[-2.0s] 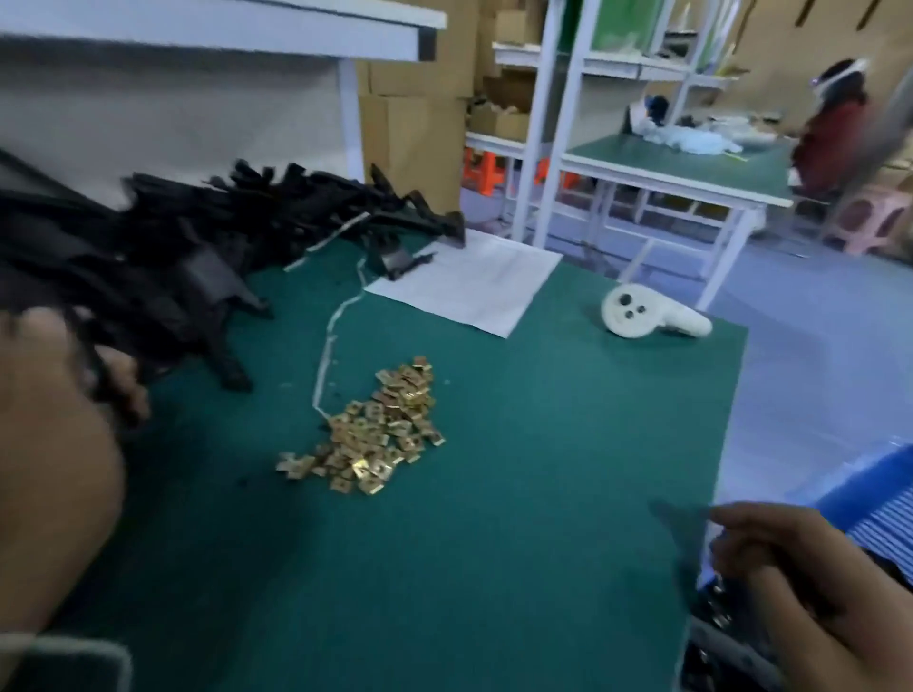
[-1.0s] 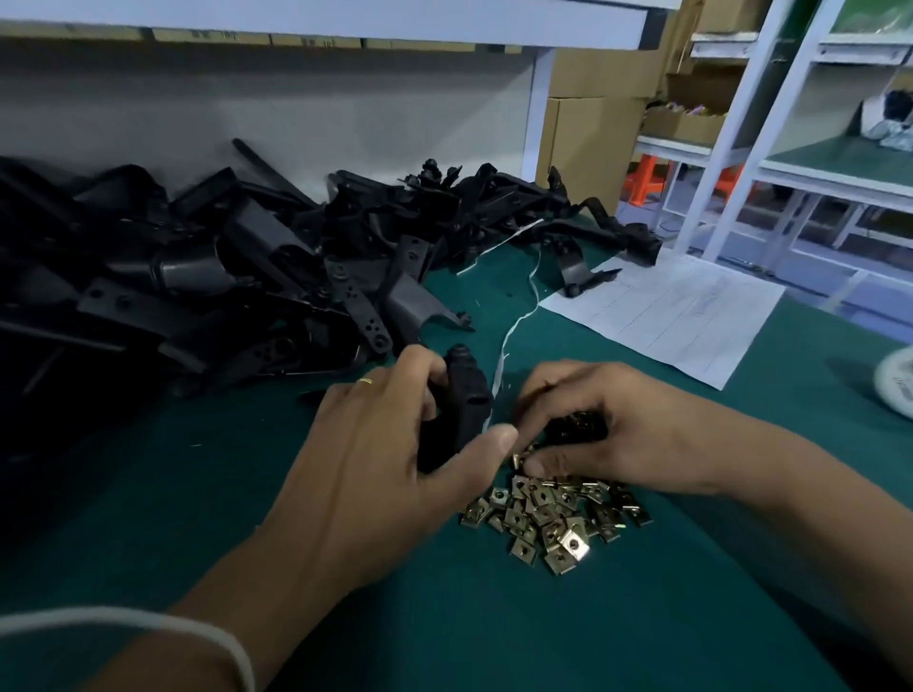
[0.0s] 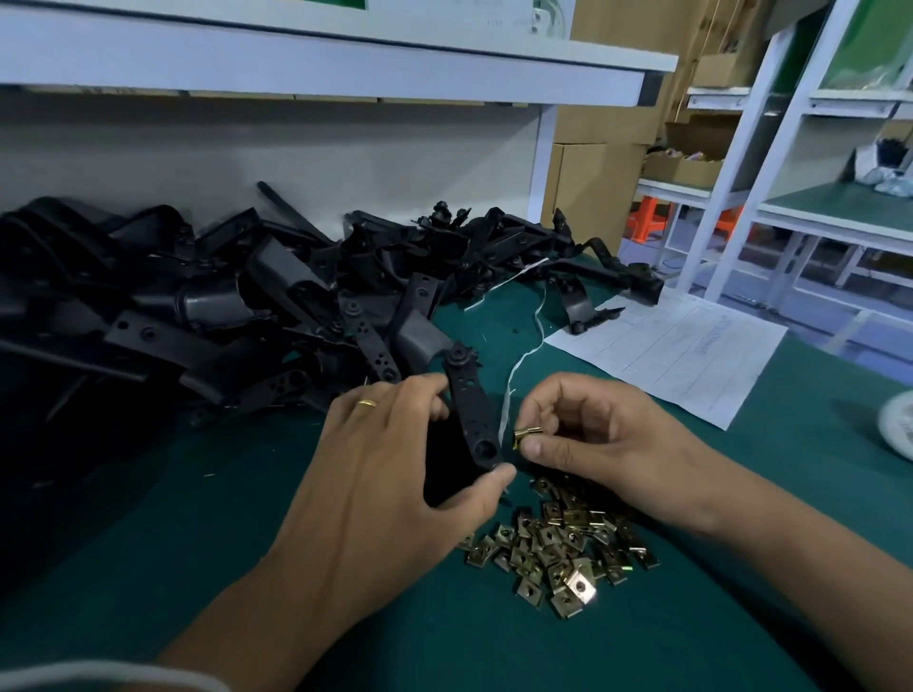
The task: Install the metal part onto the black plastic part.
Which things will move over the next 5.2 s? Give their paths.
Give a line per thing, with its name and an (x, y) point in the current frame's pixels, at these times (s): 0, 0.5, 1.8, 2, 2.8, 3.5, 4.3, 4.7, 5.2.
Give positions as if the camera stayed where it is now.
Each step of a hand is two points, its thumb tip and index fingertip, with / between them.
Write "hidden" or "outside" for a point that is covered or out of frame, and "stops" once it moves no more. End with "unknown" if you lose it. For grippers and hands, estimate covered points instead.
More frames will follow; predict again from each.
black plastic bracket: (468, 410) (488, 423) (509, 439) (474, 394) (481, 398) (482, 398) (477, 399) (482, 404) (493, 415)
brass clip nut: (526, 435) (528, 399) (518, 415) (474, 365) (483, 370) (485, 371) (480, 373) (485, 378) (500, 389)
brass clip nut: hidden hidden hidden hidden (544, 379) (515, 413) (502, 427) (507, 436) (508, 449)
left hand: (515, 468)/(450, 389) (519, 504)/(475, 397) (523, 508)/(488, 387) (508, 465)/(445, 355) (502, 467)/(443, 360) (500, 465)/(447, 359) (498, 463)/(441, 362) (502, 474)/(458, 362) (503, 486)/(469, 369)
right hand: (525, 450)/(525, 441) (542, 405)/(527, 384) (539, 414)/(534, 421) (524, 422)/(524, 429) (553, 400)/(536, 368) (525, 400)/(516, 416) (516, 414)/(506, 436) (518, 426)/(510, 439) (519, 434)/(513, 451)

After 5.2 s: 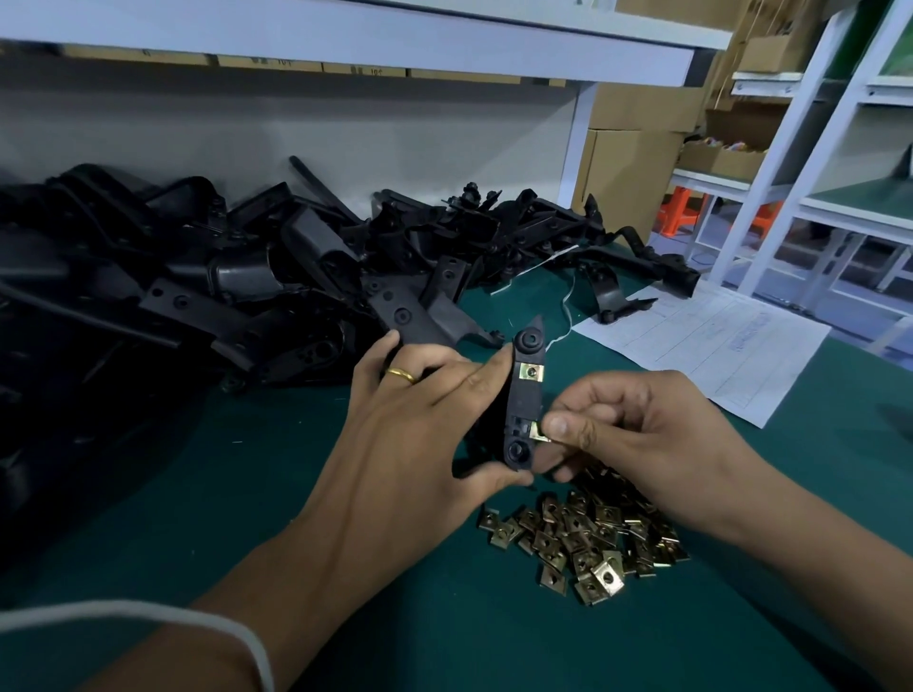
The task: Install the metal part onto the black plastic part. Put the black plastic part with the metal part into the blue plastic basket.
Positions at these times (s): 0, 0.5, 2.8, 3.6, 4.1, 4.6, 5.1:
black plastic bracket: (456, 318) (456, 318) hidden (460, 377) (508, 386) (528, 370) (528, 372)
brass clip nut: (531, 372) (530, 351) hidden hidden hidden hidden hidden
brass clip nut: hidden hidden hidden hidden (579, 371) (567, 341) (563, 348)
left hand: (530, 470)/(499, 351) (556, 471)/(505, 341) unknown
right hand: (550, 418)/(542, 435) (560, 393)/(543, 415) unknown

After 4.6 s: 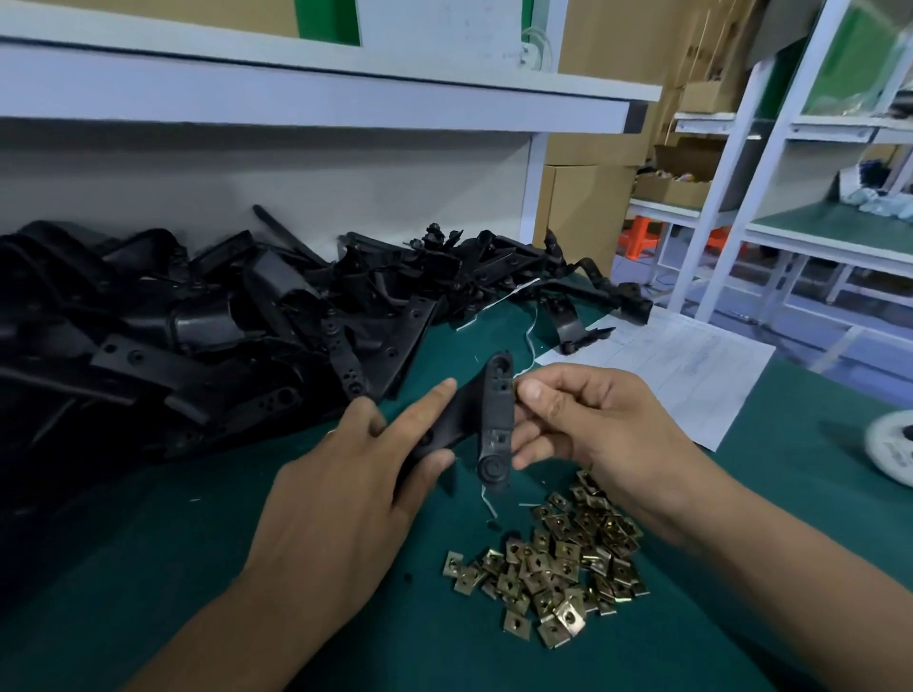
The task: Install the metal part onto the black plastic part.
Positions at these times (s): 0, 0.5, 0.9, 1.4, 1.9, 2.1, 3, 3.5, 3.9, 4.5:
black plastic bracket: (482, 414) (483, 416) (484, 415) (490, 418) (510, 458) (494, 436) (459, 404) (469, 402) hidden hidden
brass clip nut: (519, 382) (515, 390) (516, 392) (518, 391) (529, 422) (518, 398) (471, 374) (484, 376) hidden hidden
brass clip nut: hidden hidden hidden hidden hidden hidden (549, 523) (506, 423) hidden hidden
left hand: (449, 451)/(446, 358) (439, 448)/(442, 361) (442, 452)/(446, 364) (440, 451)/(450, 375) (465, 485)/(495, 411) (464, 482)/(482, 459) (422, 439)/(419, 362) (430, 438)/(422, 359) unknown
right hand: (527, 389)/(501, 403) (527, 396)/(511, 393) (528, 393)/(515, 392) (533, 393)/(521, 383) (535, 421)/(512, 397) (529, 399)/(514, 380) (547, 529)/(549, 518) (521, 437)/(508, 420) unknown

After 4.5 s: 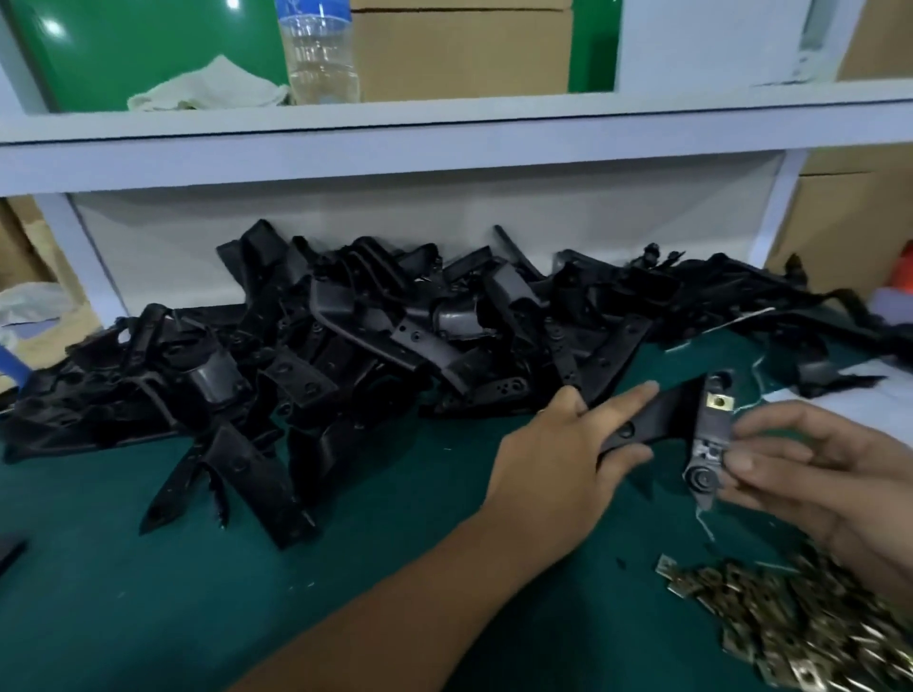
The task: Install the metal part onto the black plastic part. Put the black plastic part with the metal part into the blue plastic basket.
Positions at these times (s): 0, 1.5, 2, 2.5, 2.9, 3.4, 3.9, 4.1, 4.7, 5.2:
black plastic bracket: (565, 357) (565, 357) (565, 357) (565, 357) (565, 357) (595, 352) (599, 354) (694, 412) (736, 452) (690, 415)
brass clip nut: hidden hidden hidden hidden hidden (688, 583) (733, 484) (750, 446) (820, 399) (824, 410)

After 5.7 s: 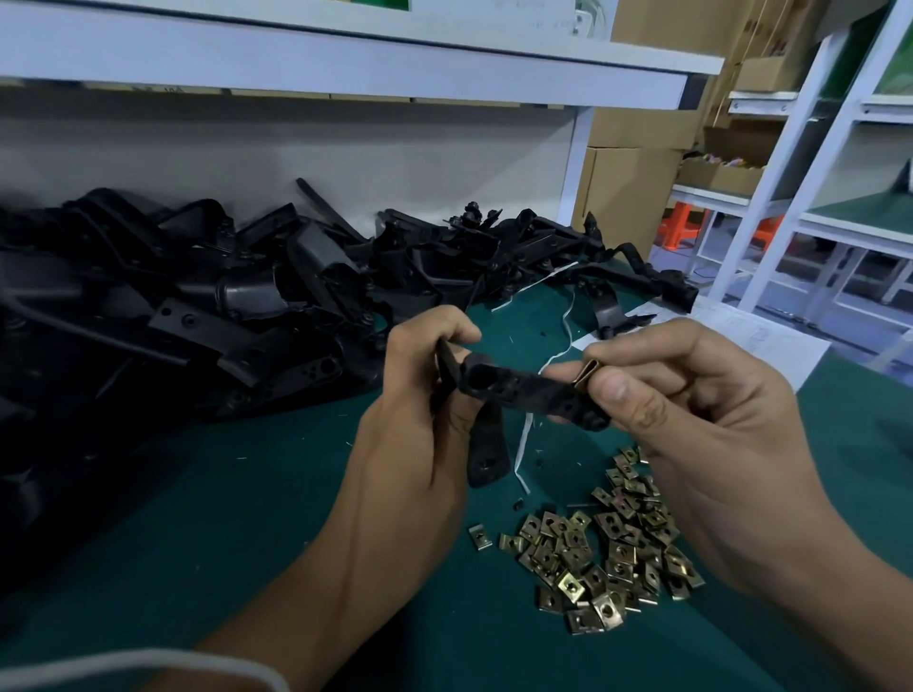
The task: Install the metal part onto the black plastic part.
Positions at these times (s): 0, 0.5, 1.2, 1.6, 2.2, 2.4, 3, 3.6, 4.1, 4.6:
black plastic bracket: (516, 390) (515, 394) (510, 379) (405, 319) (438, 327) (475, 355) (516, 386) (547, 423) (554, 429) (550, 421)
brass clip nut: (586, 374) (581, 383) (565, 393) (452, 311) (482, 319) (527, 346) hidden hidden hidden hidden
brass clip nut: (481, 537) (481, 537) (481, 537) (481, 537) (534, 468) (555, 442) (627, 350) (600, 421) (602, 430) (591, 422)
left hand: (465, 393)/(475, 348) (476, 367)/(476, 346) (470, 368)/(473, 351) (396, 346)/(379, 318) (415, 353)/(394, 312) (439, 372)/(434, 328) (466, 394)/(460, 331) (504, 418)/(517, 351) (505, 427)/(532, 360) (501, 426)/(533, 358)
right hand: (614, 382)/(601, 348) (593, 398)/(594, 370) (554, 410)/(579, 379) (505, 466)/(512, 457) (524, 457)/(528, 441) (584, 398)/(574, 369) (638, 362)/(607, 303) (606, 388)/(586, 390) (617, 386)/(592, 390) (607, 391)/(589, 391)

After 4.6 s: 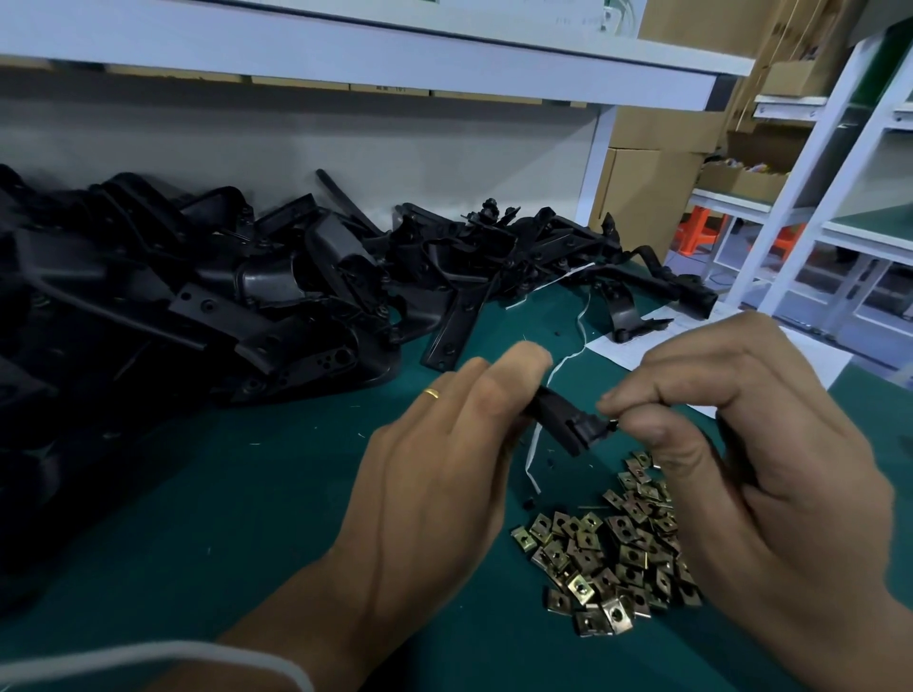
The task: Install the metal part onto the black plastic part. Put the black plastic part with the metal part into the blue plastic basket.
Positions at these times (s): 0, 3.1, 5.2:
black plastic bracket: (568, 421) (534, 401) hidden
left hand: (517, 424)/(553, 356) (503, 407)/(521, 351) unknown
right hand: (629, 393)/(610, 391) (541, 402)/(568, 337) unknown

